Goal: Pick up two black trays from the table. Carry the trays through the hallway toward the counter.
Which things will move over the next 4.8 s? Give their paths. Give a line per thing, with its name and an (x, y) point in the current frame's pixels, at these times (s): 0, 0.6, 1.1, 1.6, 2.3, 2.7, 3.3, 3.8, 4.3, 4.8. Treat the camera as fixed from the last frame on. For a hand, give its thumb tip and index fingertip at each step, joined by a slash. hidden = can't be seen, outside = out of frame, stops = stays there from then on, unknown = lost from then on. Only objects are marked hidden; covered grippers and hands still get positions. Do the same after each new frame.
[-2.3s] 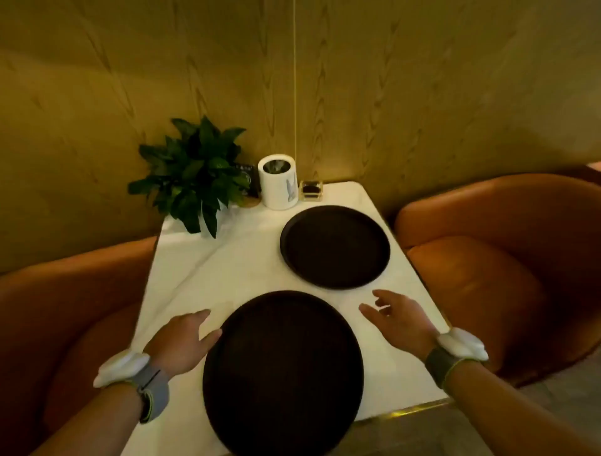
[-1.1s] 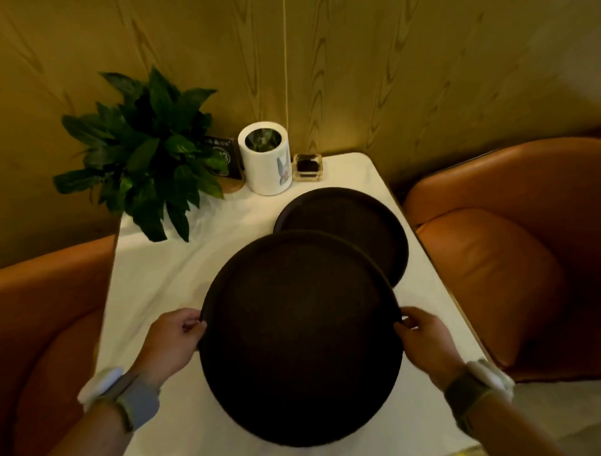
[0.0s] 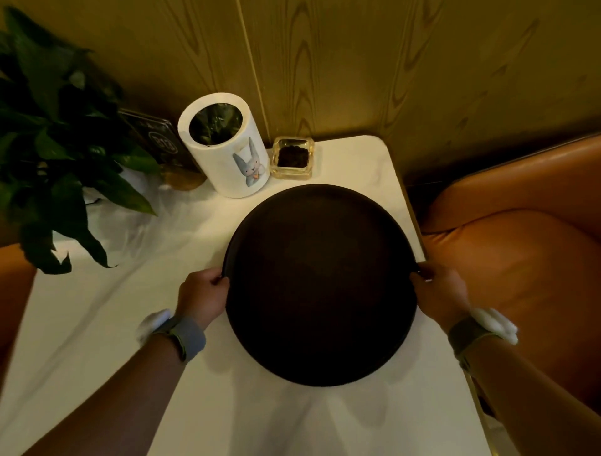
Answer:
round black serving tray: (320, 284) (307, 283) outside hidden hidden hidden hidden hidden hidden hidden
left hand: (224, 279)/(230, 282) (201, 286)/(214, 283) outside unknown
right hand: (414, 273)/(411, 265) (411, 251)/(403, 251) (218, 218)/(214, 224) unknown

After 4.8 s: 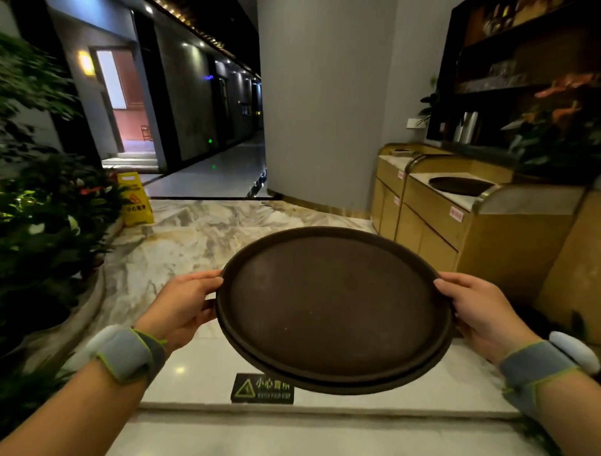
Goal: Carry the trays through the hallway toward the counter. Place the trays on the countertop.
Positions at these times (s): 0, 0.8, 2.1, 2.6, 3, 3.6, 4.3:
round black serving tray: (334, 306) (310, 153) (355, 107) (408, 105) (446, 107) (461, 137) (459, 176)
round black serving tray: (334, 316) (310, 156) (354, 110) (407, 109) (445, 111) (458, 139) (456, 176)
left hand: (219, 281)/(234, 275) (259, 141)/(265, 138) (327, 100)/(331, 98) (384, 102)/(388, 98) (426, 102)/(430, 101) (451, 132)/(456, 128) (446, 168)/(452, 169)
right hand: (436, 278)/(428, 273) (355, 145)/(353, 142) (387, 102)/(389, 103) (441, 100)/(441, 99) (480, 103)/(482, 102) (482, 140)/(490, 136) (474, 182)/(483, 183)

